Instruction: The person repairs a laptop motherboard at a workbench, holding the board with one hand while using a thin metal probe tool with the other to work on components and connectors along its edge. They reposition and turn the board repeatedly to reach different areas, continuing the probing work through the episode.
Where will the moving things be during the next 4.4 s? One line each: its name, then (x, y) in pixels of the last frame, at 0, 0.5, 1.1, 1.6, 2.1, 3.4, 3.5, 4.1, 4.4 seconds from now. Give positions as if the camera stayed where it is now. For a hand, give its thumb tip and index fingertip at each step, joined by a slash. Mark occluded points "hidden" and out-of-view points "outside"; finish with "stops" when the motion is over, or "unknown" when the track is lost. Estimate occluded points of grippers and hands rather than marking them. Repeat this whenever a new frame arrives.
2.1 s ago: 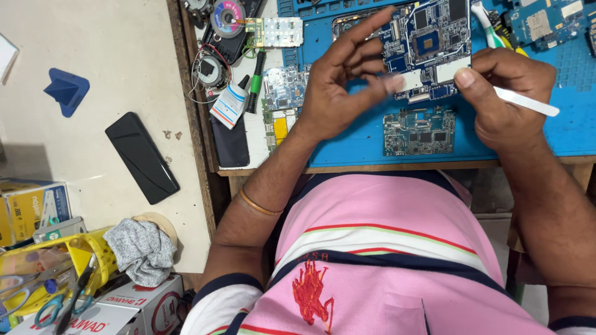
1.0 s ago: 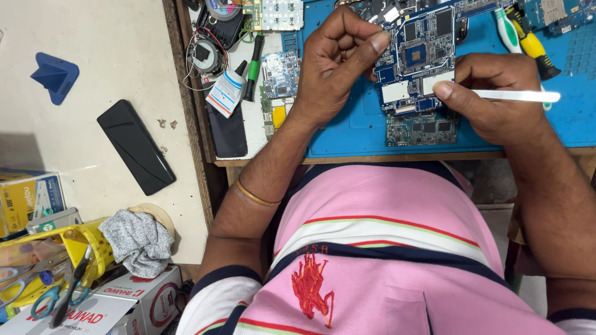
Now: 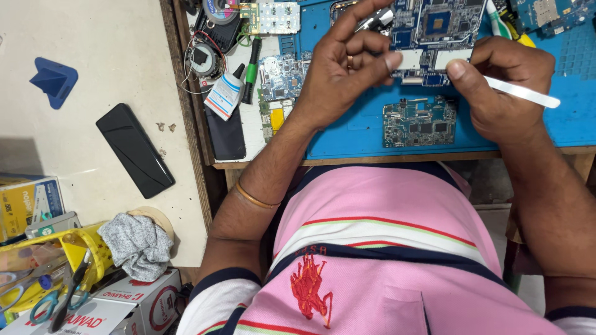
blue motherboard with white labels: (435, 30) (423, 34) (420, 37) (430, 32) (428, 26) (414, 38) (415, 40) stops
thin metal tweezers: (515, 90) (499, 93) (494, 95) (509, 90) (497, 84) (480, 89) (481, 90) (478, 92) (477, 93)
left hand: (392, 61)/(382, 4) (400, 82)/(380, 4) (400, 84)/(374, 6) (395, 77)/(380, 1) (398, 76)/outside (395, 85)/outside stops
right hand: (449, 67)/(457, 77) (438, 70)/(447, 77) (433, 75)/(440, 78) (446, 69)/(452, 76) (439, 68)/(443, 75) (426, 77)/(427, 80) (427, 77)/(428, 80) (426, 81)/(426, 82) (424, 82)/(425, 87)

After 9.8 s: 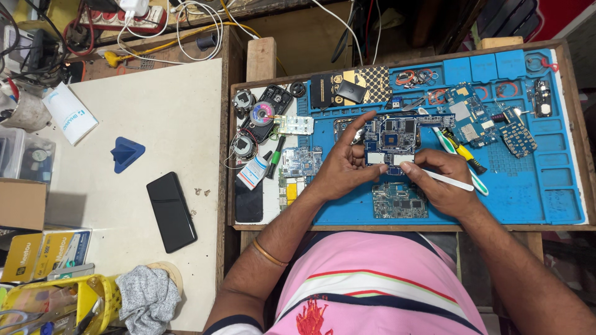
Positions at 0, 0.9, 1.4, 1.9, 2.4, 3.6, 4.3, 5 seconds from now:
blue motherboard with white labels: (391, 141) (395, 142) (394, 145) (398, 145) (394, 145) (398, 155) (401, 152) (402, 150)
thin metal tweezers: (445, 180) (448, 183) (445, 184) (466, 179) (457, 181) (424, 183) stops
left hand: (384, 169)/(370, 112) (384, 172)/(367, 113) (385, 172)/(364, 121) (394, 189)/(366, 122) (396, 192)/(366, 120) (387, 179)/(369, 124) (376, 162)/(374, 126) (382, 167)/(377, 130)
right hand: (405, 169)/(406, 170) (408, 171)/(411, 172) (406, 173)/(412, 178) (417, 169)/(421, 177) (418, 166)/(421, 167) (408, 178)/(411, 171) (412, 182)/(414, 173) (409, 182)/(414, 176)

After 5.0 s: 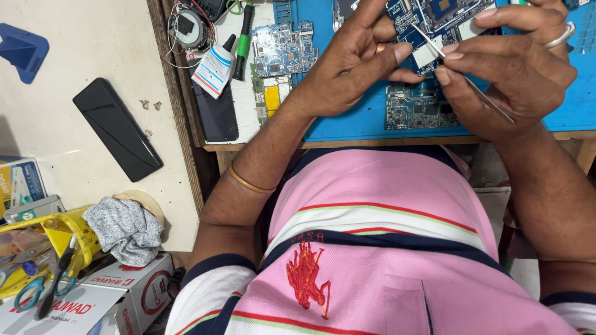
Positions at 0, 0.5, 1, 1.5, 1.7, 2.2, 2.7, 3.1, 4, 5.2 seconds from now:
blue motherboard with white labels: (440, 17) (437, 29) (435, 38) (436, 41) (436, 41) (438, 36) (436, 35) (435, 41) (432, 36) (427, 35)
thin metal tweezers: (462, 74) (465, 75) (480, 62) (488, 62) (488, 62) (477, 68) (481, 62) (490, 55) (475, 66) hidden
left hand: (402, 50)/outside (398, 55)/outside (395, 49)/outside (397, 49)/outside (397, 48)/outside (400, 51)/(417, 0) (401, 54)/(416, 1) (401, 56)/(416, 8) (396, 56)/(413, 1) (398, 35)/(404, 6)
right hand: (440, 72)/(450, 63) (443, 75)/(452, 61) (454, 66)/(465, 53) (460, 64)/(471, 55) (458, 62)/(473, 56) (454, 72)/(468, 59) (460, 63)/(466, 54) (468, 63)/(472, 56) (453, 68)/(463, 59) (525, 41)/(510, 32)

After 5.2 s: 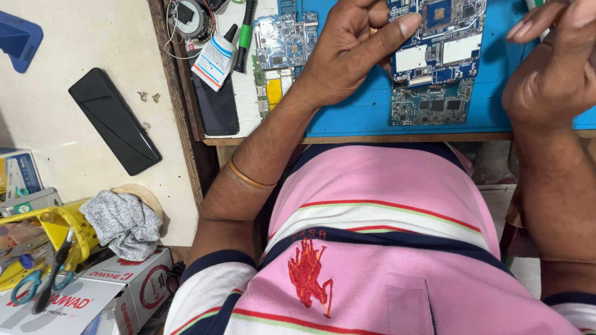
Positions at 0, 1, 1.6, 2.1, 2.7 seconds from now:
blue motherboard with white labels: (438, 28) (427, 29) (446, 20) (448, 19) (455, 22)
thin metal tweezers: hidden (512, 49) (524, 56) (520, 56) (519, 63)
left hand: (407, 27)/outside (397, 18)/(411, 4) (399, 16)/(403, 8) (394, 12)/(397, 0) (397, 19)/(397, 8)
right hand: (539, 37)/(523, 27) (454, 58)/(478, 43) (475, 47)/(490, 46) (476, 44)/(489, 43) (485, 39)/(489, 39)

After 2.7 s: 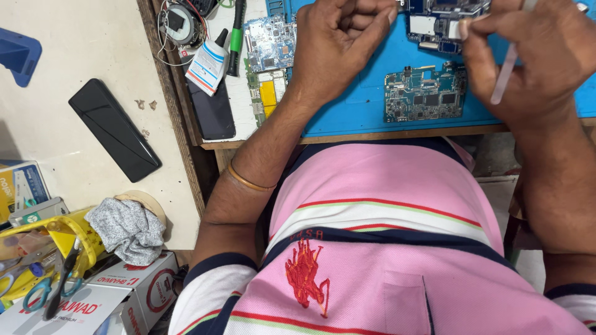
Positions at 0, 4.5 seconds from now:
left hand: (387, 13)/(387, 3) (405, 64)/(393, 18)
right hand: (477, 29)/(481, 30) (563, 20)/(571, 24)

